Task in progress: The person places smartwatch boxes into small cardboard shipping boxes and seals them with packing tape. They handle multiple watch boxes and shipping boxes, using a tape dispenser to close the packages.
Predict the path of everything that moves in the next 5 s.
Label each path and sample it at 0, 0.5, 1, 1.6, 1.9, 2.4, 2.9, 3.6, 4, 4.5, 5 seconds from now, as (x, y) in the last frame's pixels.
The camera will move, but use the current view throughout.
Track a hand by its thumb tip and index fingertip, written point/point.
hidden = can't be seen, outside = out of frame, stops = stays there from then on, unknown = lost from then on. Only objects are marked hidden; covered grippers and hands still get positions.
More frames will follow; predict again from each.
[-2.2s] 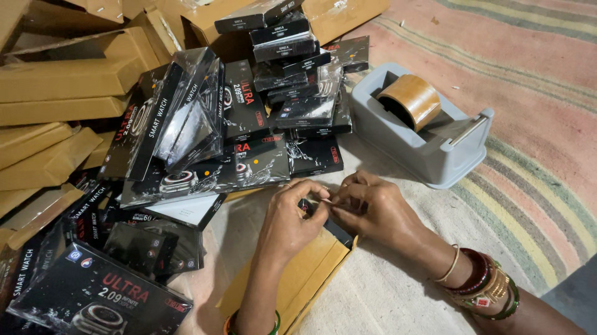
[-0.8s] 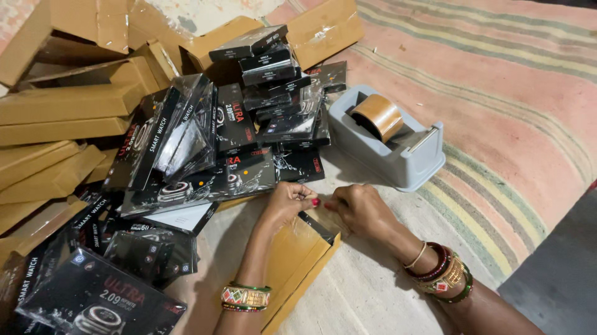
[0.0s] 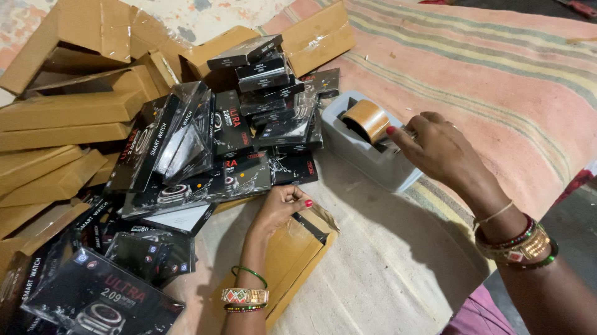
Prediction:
strip of clear packing tape: (399, 140) (414, 143) (437, 164) (300, 198) (303, 201) (308, 208) (315, 209) (307, 205) (312, 205) (314, 207) (318, 211)
left hand: (309, 203)/(308, 201) (311, 202)/(310, 201) (312, 202)/(312, 200) (308, 203)/(305, 199) (302, 201)/(306, 199) (302, 207)/(306, 201) (304, 200)/(306, 201) (302, 201)/(304, 186) (300, 201)/(305, 185) (300, 199)/(307, 187) (311, 201)/(310, 197)
right hand: (392, 132)/(408, 139) (437, 144)/(435, 145) (447, 161)/(454, 158) (311, 205)/(313, 200) (311, 207)/(308, 184) (315, 206)/(321, 194) (325, 179)/(323, 173) (307, 204)/(311, 196) (307, 194)/(314, 197) (319, 223)/(318, 205) (329, 223)/(329, 219)

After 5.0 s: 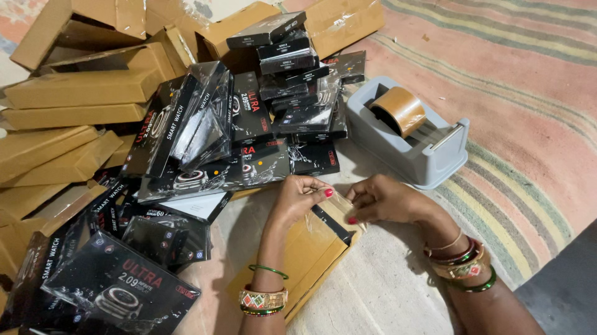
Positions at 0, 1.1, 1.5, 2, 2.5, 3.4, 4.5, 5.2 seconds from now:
brown cardboard shipping box: (297, 258) (296, 256) (289, 256) (301, 213) (307, 198) (297, 218) (287, 228) (270, 234)
black smartwatch box: (332, 224) (329, 223) (330, 221) (287, 158) (290, 146) (309, 180) (305, 201) (281, 184)
strip of clear packing tape: (338, 204) (338, 205) (335, 201) (285, 126) (288, 119) (310, 155) (306, 167) (284, 175)
left hand: (330, 192)/(330, 189) (325, 191)/(326, 189) (312, 206)/(311, 188) (293, 189)/(232, 134) (310, 191)/(254, 151) (298, 177)/(281, 161) (291, 178)/(281, 184) (256, 180)/(252, 184)
right hand: (350, 218)/(350, 214) (357, 220)/(360, 211) (357, 227)/(358, 219) (343, 148)/(322, 136) (318, 130)/(308, 134) (323, 184)/(323, 178) (313, 198)/(312, 198) (304, 192)/(290, 179)

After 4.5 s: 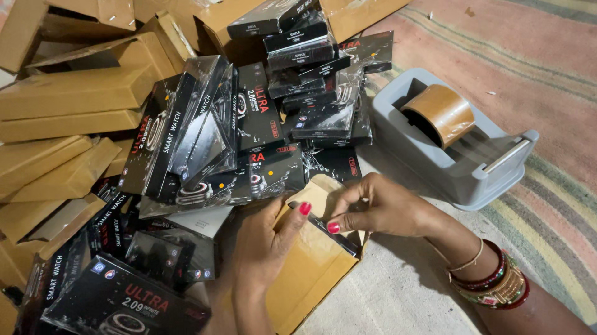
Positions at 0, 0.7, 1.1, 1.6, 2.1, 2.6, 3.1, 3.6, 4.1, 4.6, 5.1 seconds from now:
brown cardboard shipping box: (303, 265) (283, 271) (276, 274) (272, 275) (270, 275) (280, 282) (305, 278) stops
black smartwatch box: (325, 231) (295, 210) (287, 220) (287, 221) hidden hidden hidden hidden hidden hidden hidden
strip of clear packing tape: (326, 189) (299, 199) (284, 208) (283, 210) (279, 220) (302, 230) (349, 232) stops
strip of clear packing tape: hidden hidden hidden hidden hidden hidden hidden (483, 136) (520, 155) (504, 144) (524, 154)
left hand: (308, 207)/(297, 206) (265, 205)/(262, 208) (249, 208)/(253, 207) (260, 204)/(257, 184) (254, 207)/(265, 200) (292, 216)/(287, 211) (333, 219)/(332, 214) stops
right hand: (334, 228)/(333, 225) (324, 222)/(307, 204) (317, 218)/(296, 203) (309, 222)/(299, 201) (307, 232)/(295, 201) (312, 272)/(315, 221) (434, 222)/(457, 194) (503, 128)/(494, 134) (571, 154)/(561, 156) (527, 133)/(527, 129) (576, 155)/(572, 158)

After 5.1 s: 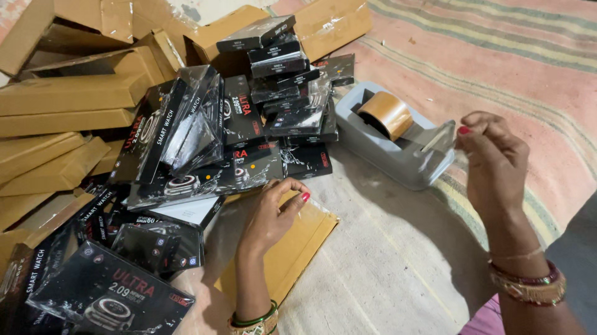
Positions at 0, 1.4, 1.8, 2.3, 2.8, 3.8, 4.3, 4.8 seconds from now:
brown cardboard shipping box: (282, 251) (263, 263) (266, 262) (260, 265) (262, 261) (268, 256) (270, 255) (257, 253)
strip of clear packing tape: (440, 138) (285, 217) (292, 220) (280, 216) (284, 212) (289, 208) (290, 210) (286, 206)
left hand: (306, 197)/(304, 194) (265, 186)/(280, 197) (291, 210)/(282, 203) (275, 194)/(277, 194) (273, 191)/(275, 197) (296, 268)/(251, 201) (291, 278)/(253, 204) (282, 277)/(249, 194)
right hand: (471, 136)/(468, 138) (295, 215)/(304, 210) (307, 211)/(344, 171) (291, 223)/(284, 198) (300, 220)/(290, 205) (309, 214)/(302, 205) (311, 215)/(304, 207) (309, 218)/(297, 207)

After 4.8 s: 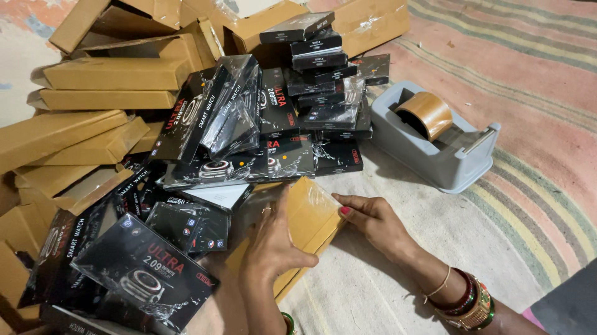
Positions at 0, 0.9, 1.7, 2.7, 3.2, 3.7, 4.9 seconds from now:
brown cardboard shipping box: (291, 237) (486, 48) (482, 52) stops
black Ultra smartwatch box: (273, 158) (273, 158) (267, 158) (350, 226) (336, 218) (340, 213) (374, 176)
brown cardboard shipping box: (56, 136) (56, 136) (56, 136) (56, 136) (56, 136) (56, 136) (265, 257)
black Ultra smartwatch box: (189, 114) (189, 114) (189, 114) (189, 114) (189, 114) (178, 116) (188, 132)
left hand: (312, 263)/(283, 181) (283, 187)/(243, 156) (258, 190)/(240, 181) (274, 198)/(271, 200) (250, 182)/(274, 185) (174, 163)/(182, 167) (217, 273)/(189, 288)
right hand: (342, 209)/(329, 197) (423, 78)/outside (302, 171)/(286, 144) (395, 229)/(341, 190) (365, 191)/(331, 163) (366, 149)/(346, 151) (399, 122)/(391, 111)

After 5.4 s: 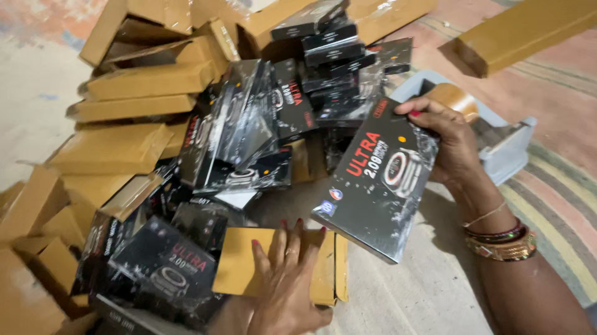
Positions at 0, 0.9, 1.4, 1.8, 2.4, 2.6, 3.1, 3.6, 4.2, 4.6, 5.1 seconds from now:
black Ultra smartwatch box: (378, 177) (378, 139) (377, 136) (372, 134) (410, 166) (404, 176) (403, 193) (407, 190) (414, 210) (400, 224) (364, 239)
brown cardboard shipping box: (278, 264) (302, 256) (301, 258) (302, 262) (306, 267) (305, 269) (304, 271) (305, 271) (300, 271) (304, 277) (300, 273)
left hand: (325, 312)/(317, 226) (343, 224)/(333, 215) (346, 230)/(335, 225) (350, 230)/(331, 211) (366, 240)/(349, 228) (367, 246)/(349, 232) (374, 267)/(334, 200) (357, 274)/(336, 213) (378, 283)/(326, 206) (358, 307)/(336, 198) (358, 291)/(339, 194)
right hand: (415, 114)/(403, 109) (428, 116)/(418, 105) (430, 112)/(419, 101) (429, 119)/(421, 108) (488, 170)/(485, 163) (481, 176)/(476, 169) (470, 180)/(459, 172) (468, 169)/(459, 160) (480, 190)/(470, 178) (459, 193)/(446, 183) (392, 242)/(389, 220)

